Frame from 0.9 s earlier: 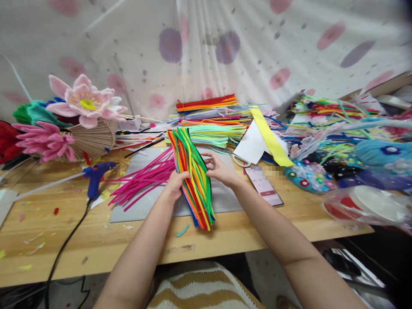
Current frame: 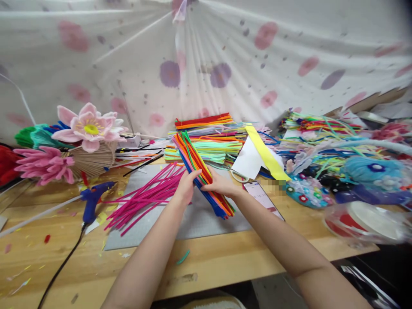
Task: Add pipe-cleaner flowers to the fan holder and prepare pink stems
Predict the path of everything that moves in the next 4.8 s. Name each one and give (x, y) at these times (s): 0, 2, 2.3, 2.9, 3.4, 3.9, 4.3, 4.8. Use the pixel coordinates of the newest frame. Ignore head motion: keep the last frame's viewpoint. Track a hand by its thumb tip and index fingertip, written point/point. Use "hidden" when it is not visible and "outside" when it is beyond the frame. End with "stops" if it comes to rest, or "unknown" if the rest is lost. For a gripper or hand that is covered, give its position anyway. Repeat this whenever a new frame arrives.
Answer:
green, orange and red pipe-cleaner bundle: (203, 176) (200, 156) (200, 156) (200, 156) (200, 156) (200, 156) (200, 156) (211, 128)
mostly blue pipe-cleaner bundle: hidden hidden (260, 128) (199, 167) (202, 163) (202, 161) (202, 161) (213, 136)
orange, magenta, blue and black pipe-cleaner bundle: (211, 139) (211, 139) (211, 139) (211, 139) (211, 139) (205, 137) (220, 113) (232, 97)
bunch of magenta pipe cleaners: (145, 199) (145, 199) (145, 190) (144, 187) stops
left hand: (203, 170)/(202, 166) (201, 196)/(202, 184) (175, 192)/(179, 179) (203, 160)/(201, 160) (209, 156)/(204, 156) (209, 155)/(206, 155) (209, 156)/(205, 155) (217, 128)/(217, 128)

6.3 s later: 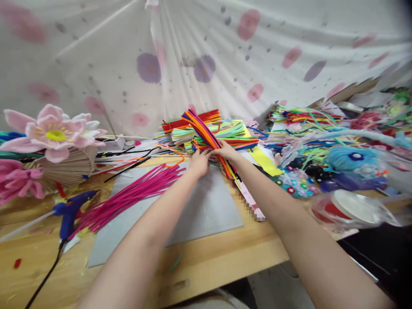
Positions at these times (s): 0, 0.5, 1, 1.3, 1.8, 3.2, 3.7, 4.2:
green, orange and red pipe-cleaner bundle: (229, 141) (220, 137) (216, 129) (219, 157) stops
orange, magenta, blue and black pipe-cleaner bundle: (211, 142) (218, 131) (218, 123) (218, 124) (215, 129) (170, 191) (151, 193) (147, 194)
single magenta pipe cleaner: hidden hidden hidden hidden (195, 171) hidden hidden (180, 199)
left hand: (208, 164)/(215, 154) (209, 158)/(211, 160) (215, 152)/(215, 152) (213, 150)/(216, 151) (167, 160)/(168, 158) (175, 182)/(177, 180) (161, 184)/(159, 181) (157, 184)/(154, 179)
right hand: (213, 152)/(212, 142) (219, 140)/(218, 133) (220, 136)/(218, 128) (219, 136)/(218, 128) (221, 142)/(219, 131) (172, 204)/(169, 193) (164, 191)/(166, 190) (162, 189)/(161, 186)

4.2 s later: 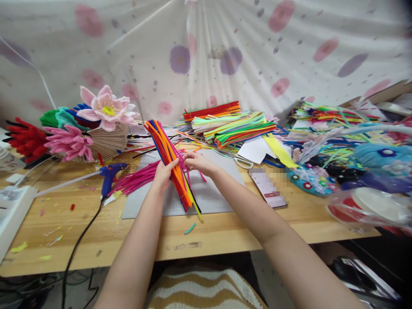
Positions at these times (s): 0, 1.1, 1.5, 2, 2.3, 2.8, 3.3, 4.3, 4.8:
orange, magenta, blue and black pipe-cleaner bundle: (172, 166) (139, 159) (156, 160) (157, 162) (176, 157) (184, 160) (191, 162) (201, 153) (198, 166)
red pipe cleaner: hidden hidden hidden (258, 102) (255, 119) (249, 147) stops
single magenta pipe cleaner: (187, 172) (183, 167) (208, 173) stops
left hand: (181, 159)/(177, 156) (148, 152)/(144, 152) (159, 160)/(167, 154) (162, 150)/(162, 151) (173, 149)/(176, 148) (185, 154)/(181, 152) (188, 161)/(183, 161) (161, 164)/(158, 159) (197, 156)/(193, 156)
right hand: (183, 164)/(183, 162) (193, 165)/(192, 166) (172, 140)/(175, 123) (219, 116)/(221, 113) (224, 129)/(225, 113) (180, 166)/(175, 154) (186, 165)/(182, 152) (193, 153)/(192, 144) (195, 167)/(190, 158)

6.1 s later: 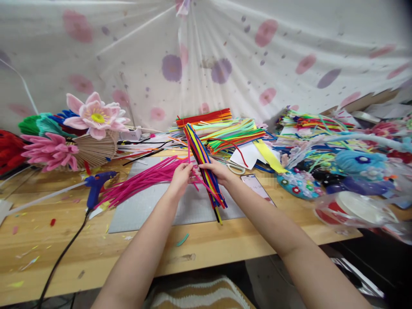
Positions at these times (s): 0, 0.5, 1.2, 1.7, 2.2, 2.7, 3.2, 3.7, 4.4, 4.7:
orange, magenta, blue and black pipe-cleaner bundle: (205, 167) (211, 161) (195, 174) (193, 175) (193, 174) (212, 163) (200, 168) (192, 167) stops
left hand: (197, 161)/(192, 167) (154, 169)/(148, 164) (188, 172)/(182, 166) (184, 175)/(186, 172) (192, 173)/(188, 175) (169, 164)/(163, 168) (191, 163)/(188, 161) (193, 168)/(191, 164) (183, 177)/(188, 165) (191, 170)/(191, 165)
right hand: (200, 167)/(200, 161) (207, 160)/(205, 156) (195, 170)/(191, 164) (194, 175)/(188, 164) (192, 175)/(187, 162) (208, 160)/(208, 150) (198, 160)/(195, 155) (196, 172)/(194, 159) (199, 169)/(192, 164) (195, 168)/(190, 169)

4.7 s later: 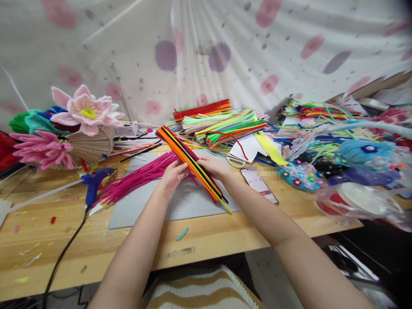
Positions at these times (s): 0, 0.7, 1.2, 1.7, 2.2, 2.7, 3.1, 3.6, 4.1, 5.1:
green, orange and red pipe-cleaner bundle: (237, 132) (237, 132) (237, 132) (237, 132) (237, 132) (232, 130) (226, 115) (228, 117) (231, 126) (231, 126)
mostly blue pipe-cleaner bundle: hidden hidden hidden hidden hidden hidden hidden (234, 128) (231, 122) (231, 118)
orange, magenta, blue and black pipe-cleaner bundle: (191, 165) (190, 165) (188, 169) (189, 167) (208, 106) (227, 114) (223, 100) (222, 102) (225, 95) (219, 104)
left hand: (189, 165)/(189, 160) (188, 167)/(186, 159) (189, 170)/(187, 163) (191, 166)/(189, 160) (192, 162)/(190, 157) (213, 149)/(214, 132) (202, 119)/(208, 108) (212, 129)/(220, 120) (215, 119)/(222, 114) (209, 132)/(219, 127)
right hand: (193, 163)/(188, 164) (191, 163)/(187, 161) (193, 169)/(189, 160) (189, 174)/(185, 159) (218, 122)/(217, 107) (223, 142)/(219, 121) (223, 119)/(222, 102) (225, 125)/(223, 106) (224, 133)/(223, 127) (248, 118)/(240, 114)

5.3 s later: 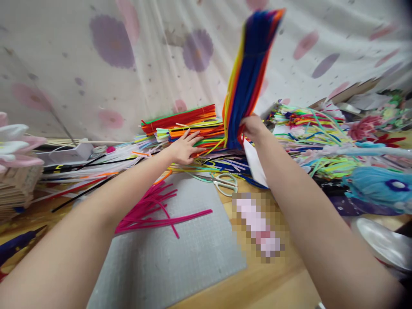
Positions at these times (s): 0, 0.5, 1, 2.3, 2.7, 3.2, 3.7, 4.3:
mostly blue pipe-cleaner bundle: (248, 79) (269, 78) (220, 135) (108, 210) (125, 212) (136, 234) (133, 246) (151, 260)
orange, magenta, blue and black pipe-cleaner bundle: (200, 133) (200, 133) (200, 133) (224, 110) (211, 118) (209, 130) stops
left hand: (193, 158)/(206, 150) (211, 162)/(222, 151) (212, 173)/(219, 162) (126, 187)/(120, 179) (139, 192)/(133, 183) (151, 208)/(147, 196) (138, 215)/(144, 206) (140, 229)/(134, 225)
right hand: (234, 121)/(229, 117) (251, 96)/(248, 97) (226, 150)/(219, 141) (219, 115)/(213, 108) (208, 132)/(205, 121) (179, 161)/(178, 156) (139, 239)/(133, 217) (153, 241)/(148, 211)

